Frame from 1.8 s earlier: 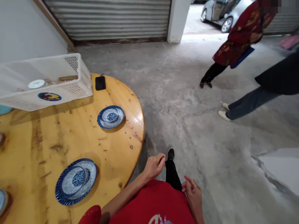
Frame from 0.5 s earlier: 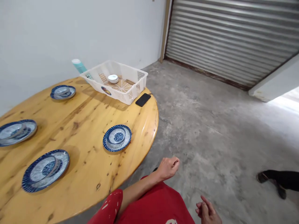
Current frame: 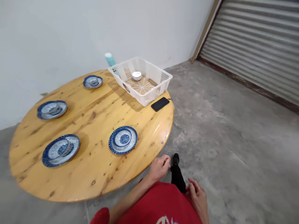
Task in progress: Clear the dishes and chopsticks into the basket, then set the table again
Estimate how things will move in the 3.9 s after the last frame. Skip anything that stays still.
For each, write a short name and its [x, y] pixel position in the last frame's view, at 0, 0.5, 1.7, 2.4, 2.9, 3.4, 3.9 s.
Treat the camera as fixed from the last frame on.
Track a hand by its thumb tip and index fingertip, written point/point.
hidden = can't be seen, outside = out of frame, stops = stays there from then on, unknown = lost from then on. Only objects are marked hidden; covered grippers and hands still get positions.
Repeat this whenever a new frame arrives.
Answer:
left hand: [168, 160]/[171, 162] [179, 132]/[180, 134] [155, 112]/[156, 115] [153, 111]/[155, 114] [151, 110]/[152, 113] [131, 91]/[130, 93] [131, 71]/[130, 75]
right hand: [190, 183]/[187, 180] [202, 133]/[198, 134] [146, 70]/[147, 72] unknown

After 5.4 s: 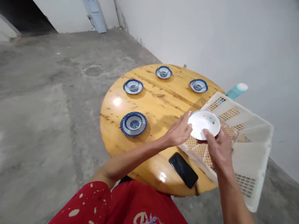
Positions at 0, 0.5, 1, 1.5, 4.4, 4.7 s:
small white saucer: [204, 124] [82, 162] [61, 148] [92, 109] [167, 91] [158, 112]
left hand: [191, 125]/[191, 112] [79, 165]/[90, 153] [58, 151]/[69, 143] [87, 109]/[94, 106] unknown
right hand: [202, 130]/[206, 124] [90, 165]/[101, 157] [70, 149]/[82, 144] [97, 113]/[103, 111] [168, 99]/[167, 100] [158, 125]/[159, 124]

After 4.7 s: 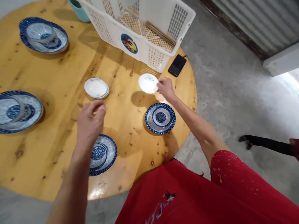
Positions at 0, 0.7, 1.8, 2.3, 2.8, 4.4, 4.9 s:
small white saucer: [149, 83] [174, 98] stops
left hand: [105, 107]/[106, 104] [144, 151]/[141, 147] [154, 149]/[151, 146] [153, 150]/[151, 146] [146, 150]/[144, 147] [127, 158]/[130, 154] [126, 157]/[130, 153]
right hand: [158, 84]/[156, 85] [181, 99]/[179, 98] [181, 98]/[178, 96] [183, 97]/[180, 96] [180, 100]/[180, 100] [101, 86]/[105, 83] [106, 81]/[107, 83]

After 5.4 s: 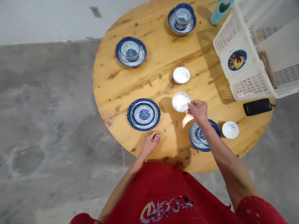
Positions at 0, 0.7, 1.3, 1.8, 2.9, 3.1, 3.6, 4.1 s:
small white saucer: [181, 101] [171, 127] [169, 127] [170, 127] [167, 128] stops
small white saucer: [181, 75] [181, 75] [181, 75] [181, 75] [181, 75] [181, 75] [180, 80] [178, 98]
left hand: [159, 135]/[161, 136] [159, 135]/[161, 135] [162, 134]/[163, 136] [163, 133]/[163, 134] [154, 135]/[154, 139] [154, 135]/[155, 140] [154, 136]/[154, 142] [149, 143]/[150, 147]
right hand: [188, 104]/[187, 106] [178, 129]/[176, 129] [175, 129]/[173, 129] [175, 130]/[177, 128] [187, 85]/[186, 87] [185, 78]/[184, 81] [183, 87]/[182, 87] [181, 104]/[180, 104]

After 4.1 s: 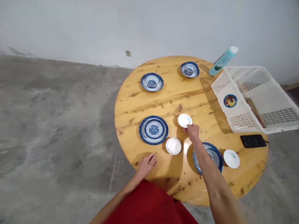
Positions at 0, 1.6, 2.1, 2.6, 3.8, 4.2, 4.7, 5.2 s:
small white saucer: [185, 120] [172, 100] [181, 97] [181, 95] [146, 97] stops
left hand: [155, 157]/[155, 161] [86, 106]/[90, 110] [114, 83]/[115, 88] [128, 85]/[127, 89] [145, 74]/[143, 76] stops
right hand: [187, 125]/[186, 125] [170, 103]/[172, 104] [180, 100]/[179, 101] [180, 96]/[183, 97] [143, 97]/[146, 101] [145, 97]/[148, 101] [146, 98]/[149, 100] [145, 95]/[148, 101]

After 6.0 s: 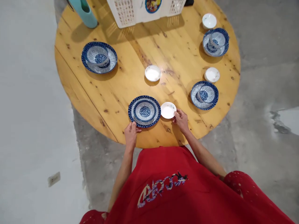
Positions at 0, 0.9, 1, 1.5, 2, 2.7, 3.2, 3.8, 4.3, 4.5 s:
small white saucer: [153, 73] [153, 73] [153, 73] [153, 73] [153, 73] [151, 73] [114, 81] [110, 84] stops
left hand: [135, 122]/[137, 126] [135, 122]/[137, 126] [135, 121]/[138, 126] [133, 122]/[137, 126] [132, 123]/[136, 126] [116, 123]/[121, 123] [110, 87]/[114, 89] [107, 90]/[110, 91] stops
right hand: [175, 112]/[173, 110] [177, 111]/[175, 109] [177, 111]/[175, 108] [177, 111]/[176, 110] [184, 104]/[182, 103] [158, 78]/[156, 78] [125, 84]/[123, 84] [119, 85]/[118, 86] stops

